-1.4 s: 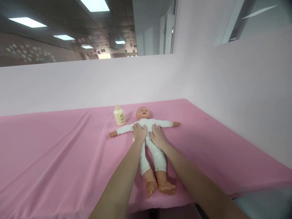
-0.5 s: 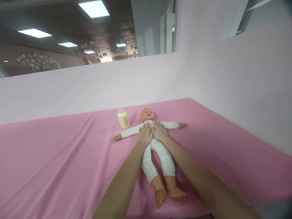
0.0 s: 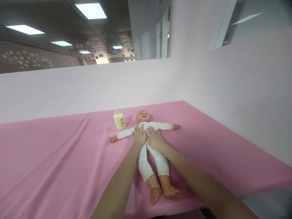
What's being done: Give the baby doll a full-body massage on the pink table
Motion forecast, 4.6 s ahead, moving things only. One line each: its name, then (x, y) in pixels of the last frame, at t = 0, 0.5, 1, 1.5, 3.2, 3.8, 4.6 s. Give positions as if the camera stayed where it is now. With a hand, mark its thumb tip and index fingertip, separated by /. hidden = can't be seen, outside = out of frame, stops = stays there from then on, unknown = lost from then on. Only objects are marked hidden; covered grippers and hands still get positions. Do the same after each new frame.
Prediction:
left hand: (144, 131)/(142, 125) (138, 135)/(136, 130) (132, 133)/(129, 129) (130, 133)/(123, 130) unknown
right hand: (147, 138)/(147, 129) (136, 137)/(136, 130) (154, 128)/(159, 124) (148, 127)/(155, 123) (153, 148)/(149, 141) (150, 130)/(148, 125) (155, 144)/(153, 135)

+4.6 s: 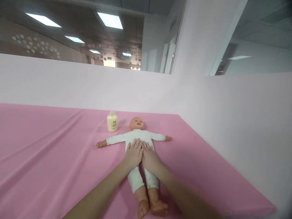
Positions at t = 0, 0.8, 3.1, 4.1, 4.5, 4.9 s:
left hand: (142, 149)/(142, 142) (138, 136)/(137, 131) (115, 131)/(110, 129) (122, 137)/(123, 131) (121, 137)/(119, 130) (123, 138)/(127, 130)
right hand: (142, 152)/(142, 143) (142, 135)/(144, 130) unknown

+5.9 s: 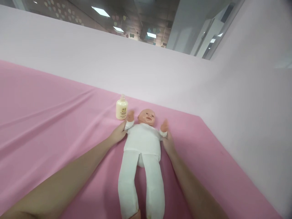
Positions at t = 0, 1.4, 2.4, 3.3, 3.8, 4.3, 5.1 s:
left hand: (127, 130)/(131, 119) (130, 127)/(133, 119) (128, 127)/(127, 117) (123, 122)/(119, 116) (128, 133)/(136, 124) (127, 125)/(126, 118) (128, 132)/(133, 125)
right hand: (161, 134)/(162, 127) (163, 133)/(163, 126) (167, 133)/(173, 123) (167, 133)/(170, 127) (160, 136)/(156, 129) (165, 133)/(165, 128) (160, 136)/(158, 128)

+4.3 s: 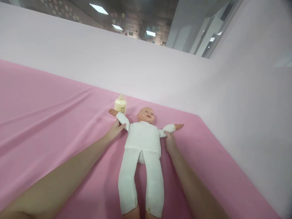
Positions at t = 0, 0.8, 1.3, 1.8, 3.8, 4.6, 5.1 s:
left hand: (127, 123)/(125, 117) (128, 130)/(132, 123) (126, 122)/(125, 115) (129, 129)/(131, 122) (127, 125)/(125, 117) (127, 127)/(129, 121) (128, 127)/(129, 120)
right hand: (165, 131)/(165, 127) (159, 134)/(158, 126) (169, 130)/(170, 126) (160, 133)/(158, 127) (164, 131)/(169, 124) (160, 133)/(159, 126) (159, 133)/(159, 126)

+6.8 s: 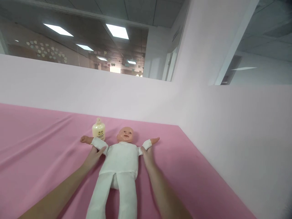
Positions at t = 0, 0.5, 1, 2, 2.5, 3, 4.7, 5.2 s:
left hand: (106, 145)/(104, 141) (103, 149)/(100, 143) (110, 150)/(113, 138) (110, 145)/(106, 139) (110, 151)/(117, 141) (108, 145)/(107, 138) (110, 152)/(116, 143) (111, 146)/(109, 140)

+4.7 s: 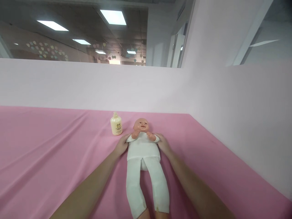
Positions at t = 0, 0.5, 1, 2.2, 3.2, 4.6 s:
left hand: (129, 142)/(134, 134) (129, 137)/(126, 131) (130, 138)/(127, 130) (128, 137)/(124, 130) (129, 139)/(129, 132) (127, 140)/(130, 129)
right hand: (155, 139)/(152, 134) (159, 135)/(159, 131) (157, 136)/(156, 132) (158, 136)/(157, 132) (157, 136)/(156, 134) (158, 139)/(156, 129)

